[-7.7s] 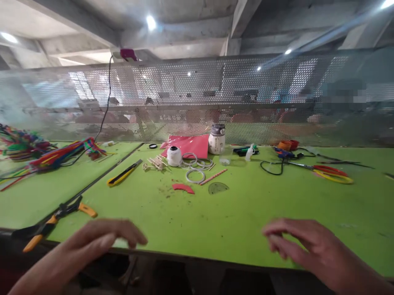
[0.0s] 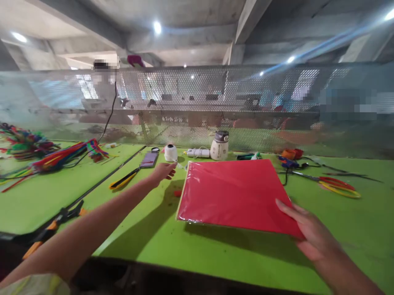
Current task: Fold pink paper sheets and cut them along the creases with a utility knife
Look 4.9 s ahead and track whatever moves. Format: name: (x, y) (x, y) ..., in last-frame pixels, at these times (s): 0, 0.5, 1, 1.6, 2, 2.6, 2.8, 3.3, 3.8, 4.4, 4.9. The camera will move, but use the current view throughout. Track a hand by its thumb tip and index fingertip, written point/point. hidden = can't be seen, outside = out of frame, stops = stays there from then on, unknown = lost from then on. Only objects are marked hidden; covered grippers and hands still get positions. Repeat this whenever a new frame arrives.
plastic-wrapped pack of colored paper: hidden (224, 214) (218, 212) (237, 233) (249, 249) (268, 268) (264, 252) (263, 238) (258, 227) (257, 224) (254, 223)
left hand: (177, 163)/(175, 166) (188, 196)/(184, 197) (191, 191)/(183, 191) (203, 217)/(194, 219) (202, 260)/(201, 263) (231, 227)/(236, 215) (228, 220)/(233, 214) (227, 215)/(232, 211) (224, 211)/(229, 208) (240, 245)/(241, 232) (235, 262)/(237, 250)

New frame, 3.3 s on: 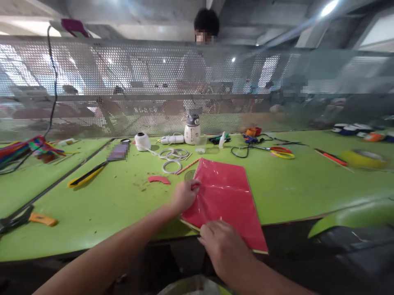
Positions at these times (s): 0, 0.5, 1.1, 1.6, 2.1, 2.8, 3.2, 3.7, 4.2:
plastic-wrapped pack of colored paper: (225, 199) (222, 192) (220, 189) (217, 189) stops
left hand: (198, 188)/(202, 185) (196, 186)/(200, 183) (207, 208)/(209, 199) (201, 222)/(204, 213) (200, 228)/(206, 209) (202, 220)/(211, 201) (201, 225)/(209, 195) (200, 223)/(209, 190) (197, 220)/(210, 192)
right hand: (206, 236)/(203, 246) (232, 242)/(229, 252) (242, 237)/(229, 224) (232, 231)/(229, 213) (244, 213)/(237, 215) (239, 214)/(230, 209) (223, 223)/(216, 210) (228, 217)/(223, 220) (231, 204)/(231, 210)

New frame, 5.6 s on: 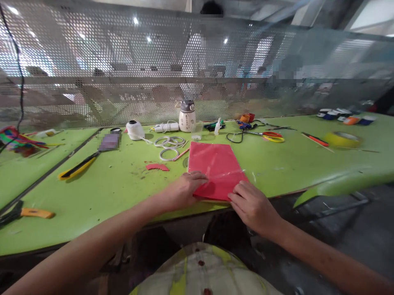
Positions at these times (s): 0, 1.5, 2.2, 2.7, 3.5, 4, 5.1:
plastic-wrapped pack of colored paper: (215, 170) (216, 175) (218, 175) (218, 172) (217, 173) (221, 172) (223, 185)
left hand: (201, 196)/(211, 185) (202, 214)/(226, 187) (211, 210)/(218, 200) (209, 200)/(209, 194) (206, 183)/(202, 190) (230, 194)/(230, 198) (240, 280)/(260, 264)
right hand: (231, 198)/(229, 201) (232, 193)/(228, 194) (243, 206)/(239, 194) (244, 187)/(242, 189) (250, 181)/(243, 191) (251, 171)/(240, 174) (256, 222)/(234, 213)

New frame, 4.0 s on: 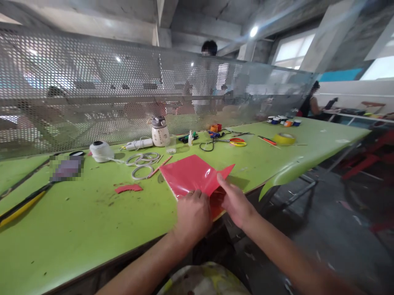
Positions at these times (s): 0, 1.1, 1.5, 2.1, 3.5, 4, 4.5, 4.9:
plastic-wrapped pack of colored paper: (194, 180) (198, 193) (198, 187) (198, 187) (183, 202) stops
pink paper sheet: hidden hidden hidden hidden hidden (195, 157) (194, 174) (182, 182)
left hand: (204, 201)/(205, 204) (216, 286)/(231, 261) (194, 212)/(194, 206) (193, 213)/(192, 222) (159, 161)/(160, 137) (204, 266)/(206, 240) (195, 232)/(200, 214) (183, 238)/(185, 221)
right hand: (215, 175)/(209, 180) (229, 221)/(209, 219) (223, 213)/(209, 210) (227, 222)/(218, 216) unknown

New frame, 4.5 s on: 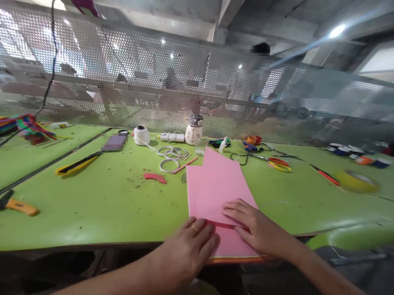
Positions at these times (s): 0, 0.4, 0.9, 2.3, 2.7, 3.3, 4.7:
pink paper sheet: (222, 188) (207, 192) (199, 181) (200, 181) (203, 177) (202, 185) (197, 191)
left hand: (209, 257)/(219, 237) (195, 258)/(201, 239) (179, 221)/(188, 211) (192, 214)/(198, 194) (184, 175)/(172, 186) (185, 184)/(179, 188) (173, 183)/(166, 189)
right hand: (233, 222)/(220, 215) (223, 222)/(209, 217) (213, 193)/(203, 191) unknown

